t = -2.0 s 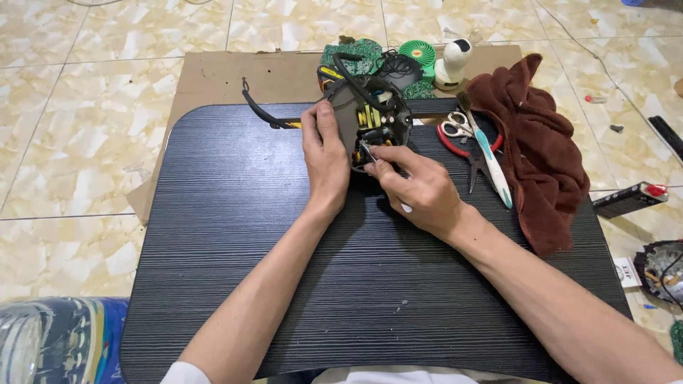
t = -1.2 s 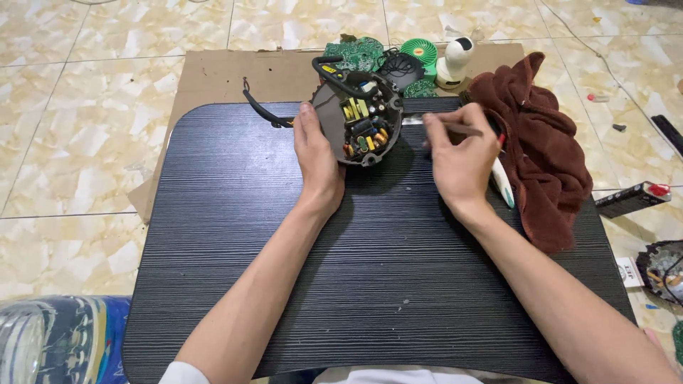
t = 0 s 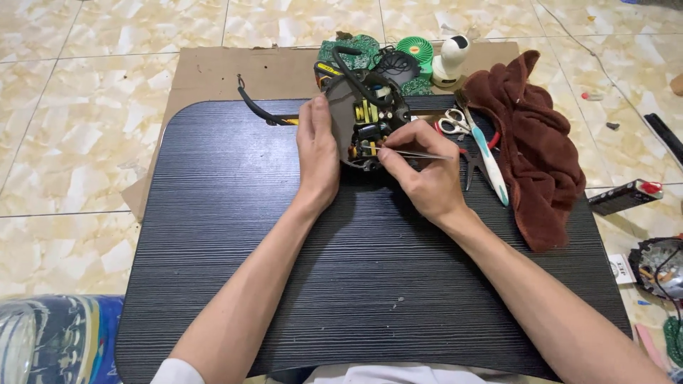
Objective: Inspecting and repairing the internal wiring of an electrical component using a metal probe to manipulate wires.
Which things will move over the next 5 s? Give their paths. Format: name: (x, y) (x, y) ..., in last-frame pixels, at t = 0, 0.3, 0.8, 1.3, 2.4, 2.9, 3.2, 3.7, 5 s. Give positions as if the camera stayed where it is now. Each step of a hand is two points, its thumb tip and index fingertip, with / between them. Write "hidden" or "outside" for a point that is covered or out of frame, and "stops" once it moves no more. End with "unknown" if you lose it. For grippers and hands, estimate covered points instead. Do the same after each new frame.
metal tweezers: (411, 154) (410, 151) (406, 160) (387, 173) (399, 162) (418, 149) (414, 153) (403, 166) (406, 165)
left hand: (318, 99)/(330, 94) (332, 102)/(325, 105) (341, 105)/(323, 107) (329, 99)/(326, 96) (326, 98)/(321, 99) (324, 99)/(323, 98) (326, 101)/(326, 100) (329, 97)/(318, 99) (329, 103)/(328, 102)
right hand: (379, 150)/(387, 146) (381, 148)/(387, 142) (376, 156)/(381, 154) (369, 157)/(365, 165) (373, 149)/(375, 150) (385, 144)/(393, 137) (376, 151)/(387, 139) (372, 154)/(375, 155) (379, 157)/(388, 158)

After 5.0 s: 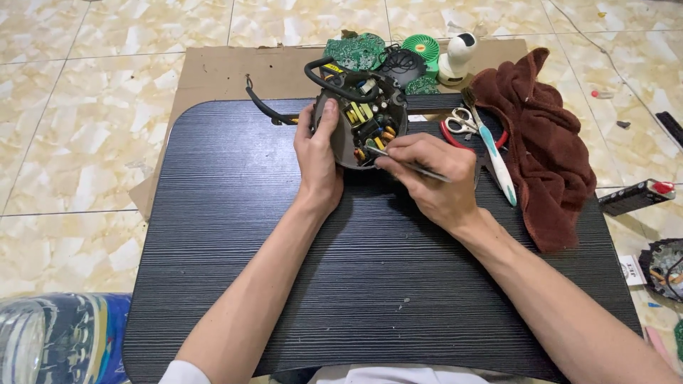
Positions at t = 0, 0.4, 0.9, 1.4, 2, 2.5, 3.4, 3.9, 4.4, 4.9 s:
metal tweezers: (407, 164) (464, 126) (414, 159) (404, 170) (413, 153) (427, 146) (435, 153) (422, 136) (424, 158) (406, 162)
left hand: (329, 102)/(328, 102) (321, 99)/(323, 101) (324, 99)/(323, 102) (333, 101)/(322, 97) (352, 108)/(327, 92) (355, 113)/(331, 94) (374, 144)/(324, 96) (372, 143)/(331, 91) (333, 99)/(323, 95) (330, 100)/(326, 99)
right hand: (379, 156)/(388, 156) (445, 102)/(444, 109) (387, 147)/(391, 152) (380, 150)/(389, 160) (387, 145)/(389, 156) (389, 144)/(393, 157) (409, 127)/(399, 134) (379, 147)/(414, 113) (403, 145)/(404, 137) (387, 151)/(386, 145)

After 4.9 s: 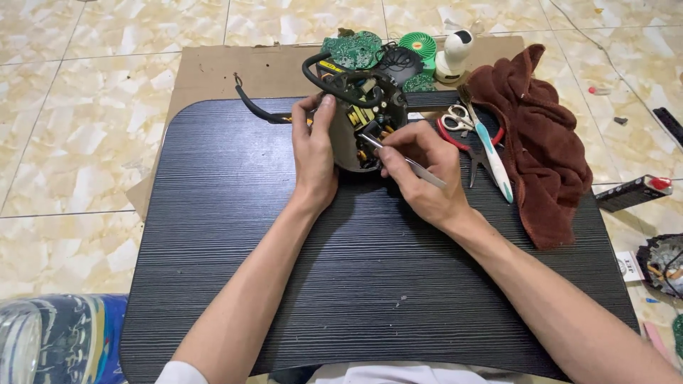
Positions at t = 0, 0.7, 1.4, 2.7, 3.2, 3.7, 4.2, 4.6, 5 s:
round dark housing with circuit board and cables: (363, 121) (363, 125) (366, 123) (354, 121) (351, 115) (357, 101) (361, 100) stops
metal tweezers: (404, 161) (406, 154) (412, 103) (425, 128) (413, 157) (422, 152) (412, 162) (455, 127) (454, 119)
left hand: (328, 99)/(324, 98) (344, 95)/(337, 92) (341, 99)/(335, 102) (349, 109)/(314, 100) (392, 137)/(298, 77) (369, 139)/(299, 85) (354, 106)/(332, 94) (347, 119)/(324, 75) (348, 109)/(317, 85)
right hand: (385, 150)/(384, 144) (385, 143)/(373, 131) (415, 101)/(421, 102) (411, 122)/(405, 128) (396, 149)/(400, 161) (398, 134)/(397, 140) (393, 148)/(391, 151) (430, 105)/(436, 105) (438, 94)/(440, 81)

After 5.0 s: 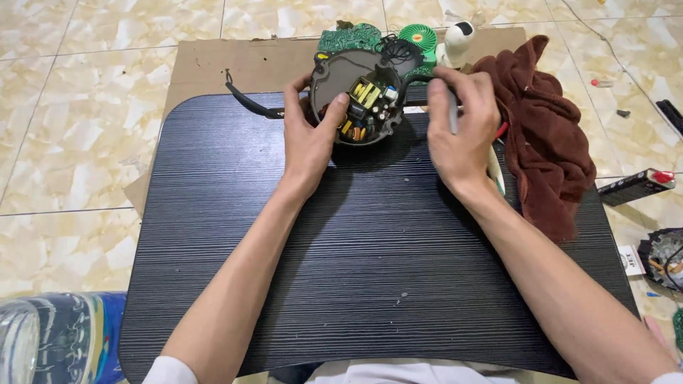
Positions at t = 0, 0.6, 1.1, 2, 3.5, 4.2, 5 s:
metal tweezers: (451, 110) (411, 141) (419, 121) (413, 147) (414, 150) (406, 154) (419, 144)
left hand: (344, 100)/(312, 77) (349, 130)/(312, 63) (342, 130)/(310, 65) (333, 89)/(327, 58) (328, 95)/(319, 67) (344, 94)/(318, 79) (350, 101)/(319, 109)
right hand: (435, 84)/(436, 71) (397, 148)/(393, 139) (403, 122)/(394, 105) (400, 151)/(398, 143) (386, 147)/(391, 146) (382, 149)/(384, 142) (396, 139)/(402, 133)

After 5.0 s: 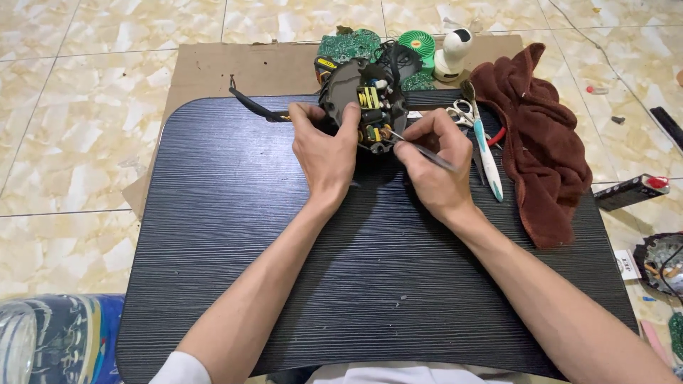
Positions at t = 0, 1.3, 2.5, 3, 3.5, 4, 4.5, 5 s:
metal tweezers: (423, 150) (408, 169) (433, 133) (431, 130) (426, 128) (420, 135) (422, 135) (456, 124)
left hand: (355, 107)/(324, 115) (354, 112)/(325, 123) (355, 112)/(325, 121) (355, 111)/(323, 121) (337, 104)/(320, 108) (341, 101)/(323, 104) (342, 103)/(323, 105) (335, 104)/(318, 107)
right hand: (400, 145)/(406, 139) (389, 153)/(392, 162) (406, 132)/(416, 128) (406, 127)/(416, 124) (402, 131)/(410, 124) (385, 138)/(398, 134) (387, 134)/(396, 137) (435, 112)/(443, 119)

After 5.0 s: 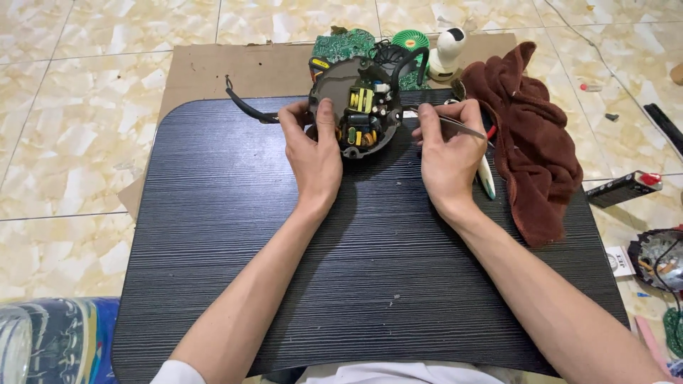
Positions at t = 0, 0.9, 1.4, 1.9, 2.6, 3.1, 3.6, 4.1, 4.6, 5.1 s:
metal tweezers: (447, 121) (413, 138) (421, 136) (415, 137) (435, 132) (453, 126) (408, 140) (402, 140) (403, 142) (399, 145)
left hand: (325, 103)/(309, 106) (334, 102)/(317, 88) (333, 102)/(313, 90) (332, 103)/(315, 90) (324, 104)/(310, 95) (321, 104)/(305, 103) (337, 106)/(308, 88) stops
right hand: (426, 109)/(434, 116) (377, 134)/(388, 137) (386, 130)/(393, 136) (377, 133)/(390, 137) (403, 119)/(409, 129) (433, 106)/(440, 115) (374, 139)/(390, 135) (367, 133)/(381, 130) stops

